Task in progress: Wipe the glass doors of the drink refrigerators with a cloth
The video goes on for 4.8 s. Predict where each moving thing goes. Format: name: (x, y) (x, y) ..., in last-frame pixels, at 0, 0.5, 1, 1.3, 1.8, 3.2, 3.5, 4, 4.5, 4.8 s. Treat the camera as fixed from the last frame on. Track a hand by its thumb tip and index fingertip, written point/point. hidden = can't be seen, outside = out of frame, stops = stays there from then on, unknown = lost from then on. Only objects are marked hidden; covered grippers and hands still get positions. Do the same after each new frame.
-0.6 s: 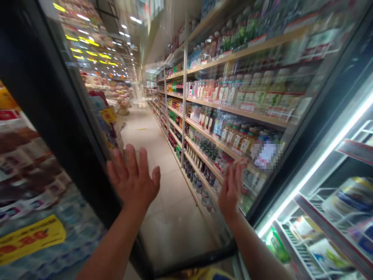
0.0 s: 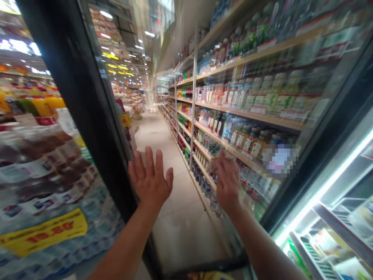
crumpled beige cloth: (220, 163) (235, 152) (241, 150) (224, 161) (246, 162) (220, 160) (215, 179) (254, 174) (253, 158) (190, 173)
left hand: (170, 169)/(159, 152) (170, 169)/(159, 151) (169, 172)/(158, 153) (170, 171)/(158, 153) (170, 170)/(158, 152) (170, 170)/(158, 154) (168, 170)/(157, 154) (167, 207)/(165, 199) (167, 202)/(164, 193) (168, 203)/(165, 193)
right hand: (223, 175)/(219, 161) (228, 171)/(226, 157) (227, 170)/(229, 155) (219, 175)/(216, 163) (237, 178)/(240, 166) (213, 180)/(207, 168) (221, 186)/(212, 176) (248, 186)/(248, 176) (238, 175)/(243, 162) (194, 187)/(182, 176)

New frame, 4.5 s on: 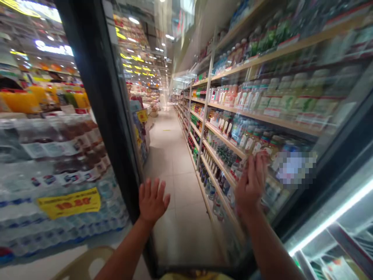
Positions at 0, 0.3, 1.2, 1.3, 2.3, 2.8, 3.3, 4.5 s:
crumpled beige cloth: (256, 159) (189, 166) (197, 160) (249, 153) (249, 180) (238, 176) (220, 184) (235, 178)
left hand: (167, 192)/(165, 182) (168, 193)/(166, 183) (162, 199)/(162, 191) (166, 195)/(167, 186) (170, 188)/(169, 179) (170, 186)/(169, 177) stops
right hand: (239, 175)/(244, 162) (192, 180)/(181, 167) (197, 173)/(189, 161) (228, 170)/(231, 155) (234, 188)/(242, 176) (230, 185)/(232, 174) (228, 190)/(223, 180) (232, 188)/(231, 178)

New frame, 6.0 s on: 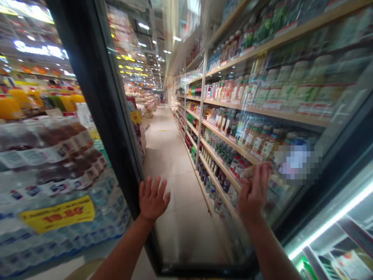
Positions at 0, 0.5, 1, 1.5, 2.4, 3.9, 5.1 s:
crumpled beige cloth: (258, 171) (267, 164) (232, 159) (204, 176) (222, 182) (237, 164) (182, 185)
right hand: (243, 184)/(251, 171) (246, 179)/(255, 164) (224, 177)/(223, 160) (212, 185)/(203, 172) (226, 190)/(220, 177) (231, 181)/(229, 168) (188, 194)/(176, 183)

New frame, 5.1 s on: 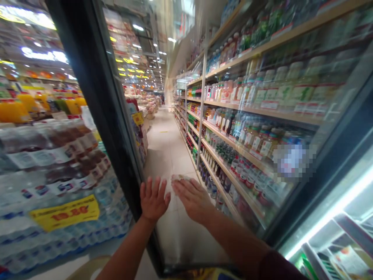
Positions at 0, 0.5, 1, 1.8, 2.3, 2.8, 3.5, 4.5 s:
crumpled beige cloth: (181, 182) (232, 175) (260, 177) (211, 177) (225, 163) (231, 162) (220, 180) (219, 154)
right hand: (187, 191)/(176, 181) (235, 185)/(228, 174) (251, 188)/(254, 177) (213, 189)/(203, 178) (218, 182)/(213, 168) (223, 181)/(220, 166) (225, 189)/(215, 179) (210, 175)/(206, 159)

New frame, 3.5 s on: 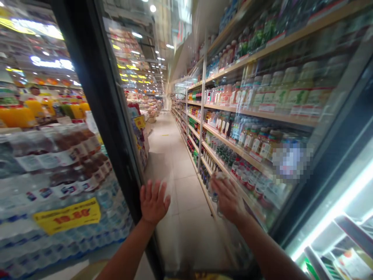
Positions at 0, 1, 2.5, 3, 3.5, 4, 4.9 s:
crumpled beige cloth: (219, 180) (217, 155) (235, 175) (204, 189) (205, 196) (213, 184) (172, 185)
right hand: (224, 190)/(214, 180) (209, 176)/(205, 160) (230, 188)/(228, 174) (213, 194)/(203, 184) (214, 199)/(201, 190) (218, 192)/(208, 182) (170, 205)/(164, 189)

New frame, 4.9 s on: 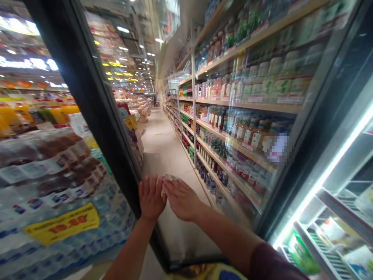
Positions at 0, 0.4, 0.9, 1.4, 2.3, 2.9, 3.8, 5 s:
crumpled beige cloth: (169, 181) (166, 178) (141, 128) (138, 145) (142, 153) (132, 140) (135, 130) (141, 137)
left hand: (164, 190)/(161, 178) (178, 199)/(172, 184) (170, 148)/(162, 129) (166, 165)/(160, 149) (165, 170)/(162, 155) (164, 161)/(154, 142) (169, 154)/(162, 133) (167, 158)/(164, 140)
right hand: (169, 200)/(161, 185) (183, 189)/(175, 174) (211, 175)/(210, 164) (214, 177)/(208, 169) (214, 180)/(209, 171) stops

